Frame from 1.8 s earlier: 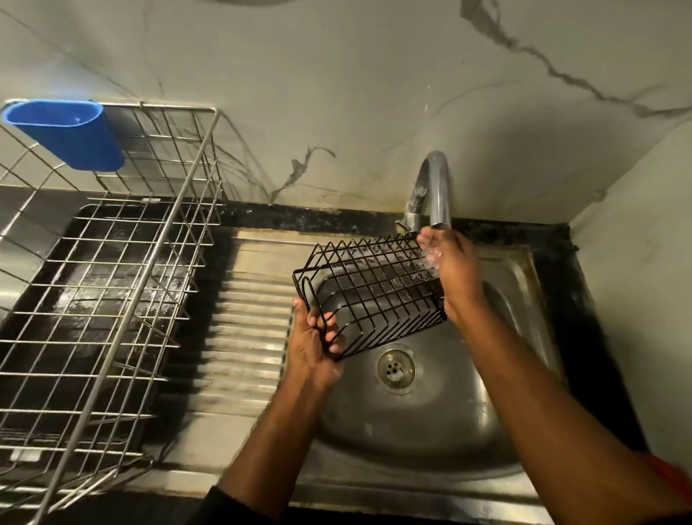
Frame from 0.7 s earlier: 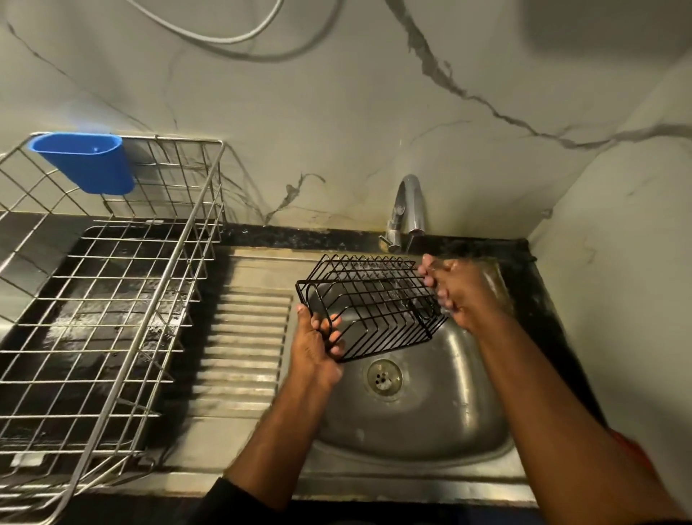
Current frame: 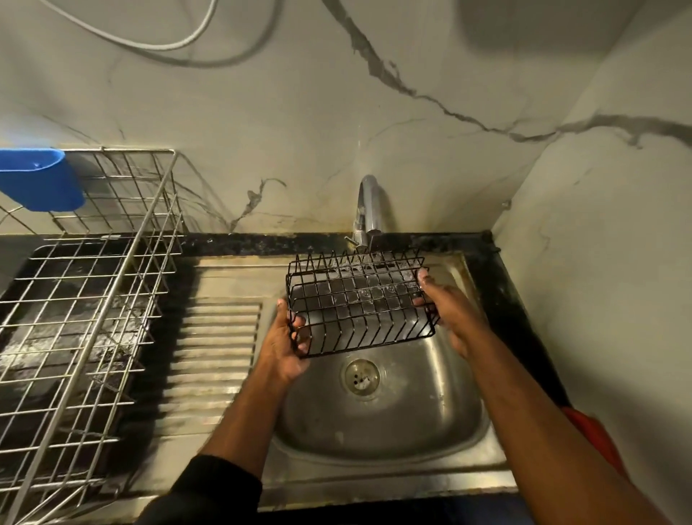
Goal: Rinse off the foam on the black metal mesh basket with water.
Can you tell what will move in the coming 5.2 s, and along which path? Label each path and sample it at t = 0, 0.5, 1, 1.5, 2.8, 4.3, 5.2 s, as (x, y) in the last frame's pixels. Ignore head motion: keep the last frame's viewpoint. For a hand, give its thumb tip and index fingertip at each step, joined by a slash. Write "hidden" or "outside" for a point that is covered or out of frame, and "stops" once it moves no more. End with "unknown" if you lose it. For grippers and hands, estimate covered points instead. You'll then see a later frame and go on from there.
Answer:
black wire mesh basket: (361, 303) (376, 286) (376, 272) (378, 287) (380, 289) (396, 280) (391, 322)
left hand: (286, 297)/(295, 318) (305, 285)/(330, 297) (327, 275)/(320, 278) (346, 265)/(366, 264) (354, 255)/(374, 254) (356, 270)/(356, 267) (346, 303)/(346, 312)
right hand: (420, 269)/(419, 288) (406, 273)/(421, 280) (391, 229)/(399, 250) (385, 250)/(380, 262) (384, 257)/(379, 252) (411, 207)/(410, 209) (380, 238)/(372, 242)

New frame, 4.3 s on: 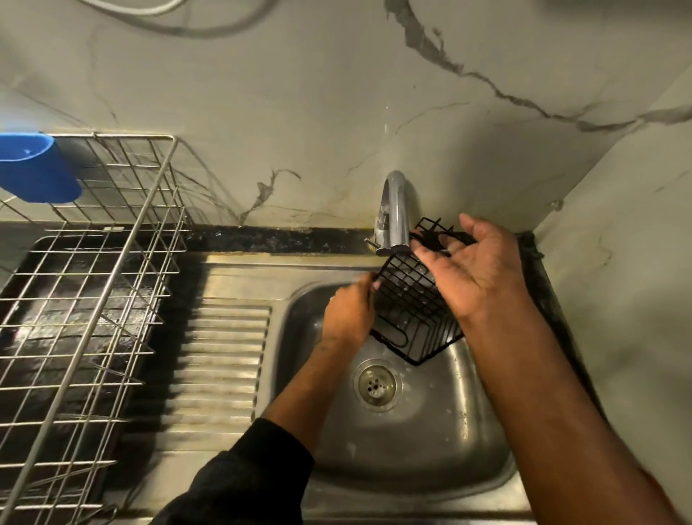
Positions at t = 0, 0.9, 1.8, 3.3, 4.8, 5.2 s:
black wire mesh basket: (422, 294) (413, 341) (378, 347) (375, 329) (396, 309) (405, 314)
left hand: (376, 281)/(376, 276) (363, 316)/(363, 325) (335, 318)/(332, 340) (327, 318)/(330, 344) (342, 302)/(351, 320) (351, 306)/(360, 322)
right hand: (449, 220)/(448, 222) (407, 252)/(397, 254) (375, 246)/(364, 256) (416, 262)/(403, 267) (452, 279)/(451, 260) (463, 284)/(462, 267)

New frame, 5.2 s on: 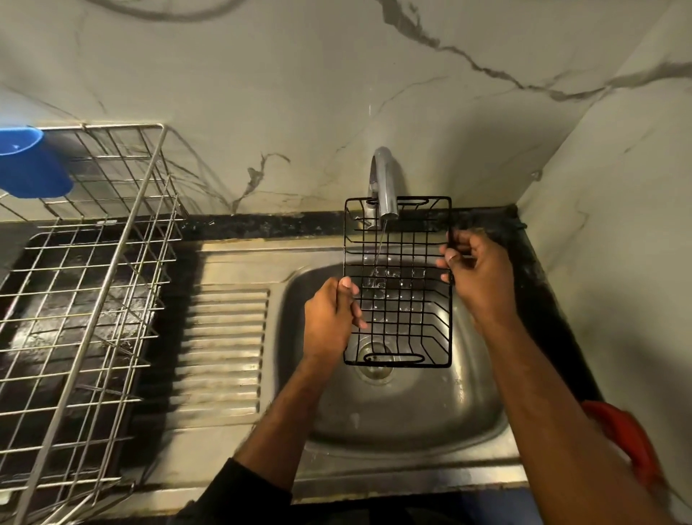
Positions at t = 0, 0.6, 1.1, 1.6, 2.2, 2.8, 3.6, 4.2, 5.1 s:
black wire mesh basket: (398, 281) (406, 286) (407, 282) (400, 288) (400, 279) (376, 293) (379, 281) (343, 295) (345, 306)
left hand: (347, 277)/(356, 293) (352, 280)/(363, 297) (353, 275)/(363, 291) (350, 273)/(359, 289) (352, 272)/(353, 290) (335, 292)/(335, 297) (338, 268)/(363, 274) (274, 300)/(289, 305) (267, 306)/(283, 333)
right hand: (450, 250)/(449, 234) (460, 252)/(460, 234) (461, 248)/(463, 231) (448, 251)/(445, 241) (452, 245)/(448, 233) (432, 246)/(420, 261) (403, 264)/(392, 278) (385, 306)/(370, 300) (371, 239)/(358, 246)

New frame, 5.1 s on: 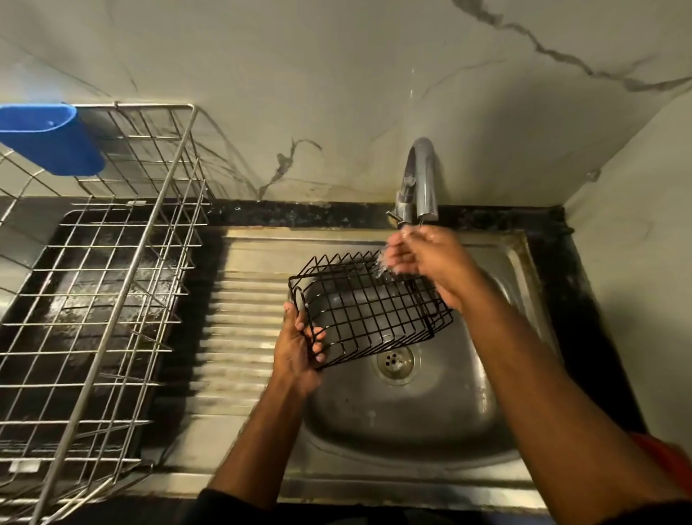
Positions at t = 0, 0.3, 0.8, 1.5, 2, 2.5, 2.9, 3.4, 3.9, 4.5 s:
black wire mesh basket: (370, 306) (371, 304) (374, 302) (369, 297) (370, 293) (358, 293) (346, 286) (351, 281) (356, 283) (353, 291)
left hand: (290, 300)/(304, 330) (291, 298)/(305, 327) (294, 297)/(308, 327) (291, 295)/(306, 328) (294, 290)/(309, 322) (281, 295)/(298, 326) (267, 294)/(286, 327) (266, 291)/(287, 325) (276, 286)/(294, 326) (275, 288)/(298, 329)
right hand: (403, 238)/(389, 245) (413, 227)/(400, 234) (424, 227)/(411, 239) (392, 258)/(397, 250) (392, 260)/(392, 227) (392, 258)/(402, 221) (391, 268)/(394, 244) (412, 242)/(414, 232) (402, 249)/(416, 242) (382, 261)/(386, 254)

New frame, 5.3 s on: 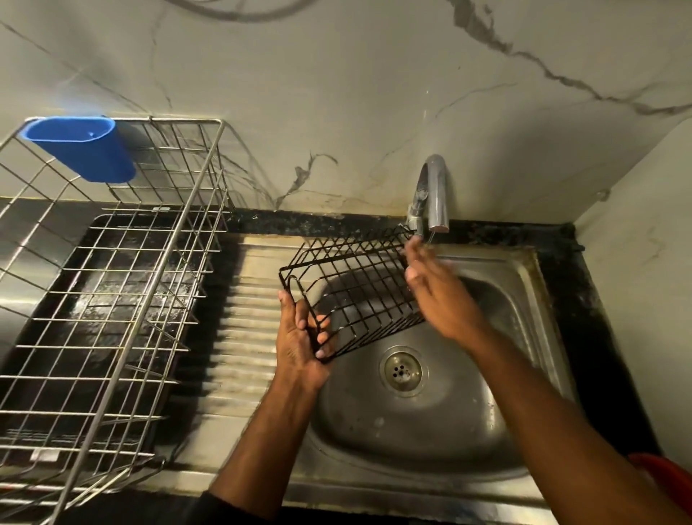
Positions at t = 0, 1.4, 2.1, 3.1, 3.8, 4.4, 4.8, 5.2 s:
black wire mesh basket: (359, 292) (371, 321) (427, 305) (413, 312) (423, 309) (441, 304) (431, 293) (434, 297)
left hand: (284, 291)/(305, 329) (339, 275)/(360, 292) (431, 260)/(434, 272) (385, 259)/(402, 267) (411, 246)/(425, 262) (457, 232)/(436, 254) (443, 228)/(429, 251) (429, 235)/(418, 259)
right hand: (408, 268)/(412, 239) (427, 238)/(422, 240) (479, 241)/(463, 241) (405, 255)/(404, 225) (432, 243)/(432, 256) (473, 259)/(481, 256) (463, 247)/(469, 242) (470, 247)/(469, 252)

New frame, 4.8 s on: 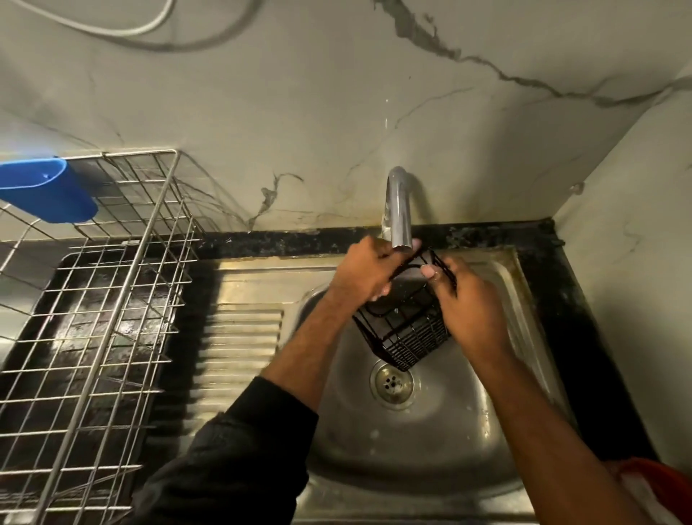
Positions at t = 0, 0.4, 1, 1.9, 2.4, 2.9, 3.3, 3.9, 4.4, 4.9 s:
black wire mesh basket: (404, 311) (407, 315) (408, 308) (397, 322) (395, 325) (367, 339) (354, 325) (360, 321) (372, 317) (380, 314)
left hand: (411, 243)/(399, 268) (396, 252)/(389, 277) (364, 248)/(380, 259) (355, 267)/(369, 277) (360, 266)/(374, 276) (314, 278)/(330, 292) (291, 270)/(316, 283) (283, 278)/(306, 303) (298, 283)/(323, 285) (303, 262)/(317, 264)
right hand: (429, 263)/(439, 254) (436, 263)/(440, 265) (457, 256)/(454, 270) (442, 251)/(437, 258) (407, 262)/(411, 247) (372, 270)/(390, 240) (390, 283)/(397, 278) (402, 278)/(404, 285) (401, 282)/(401, 289) (406, 286)/(409, 285)

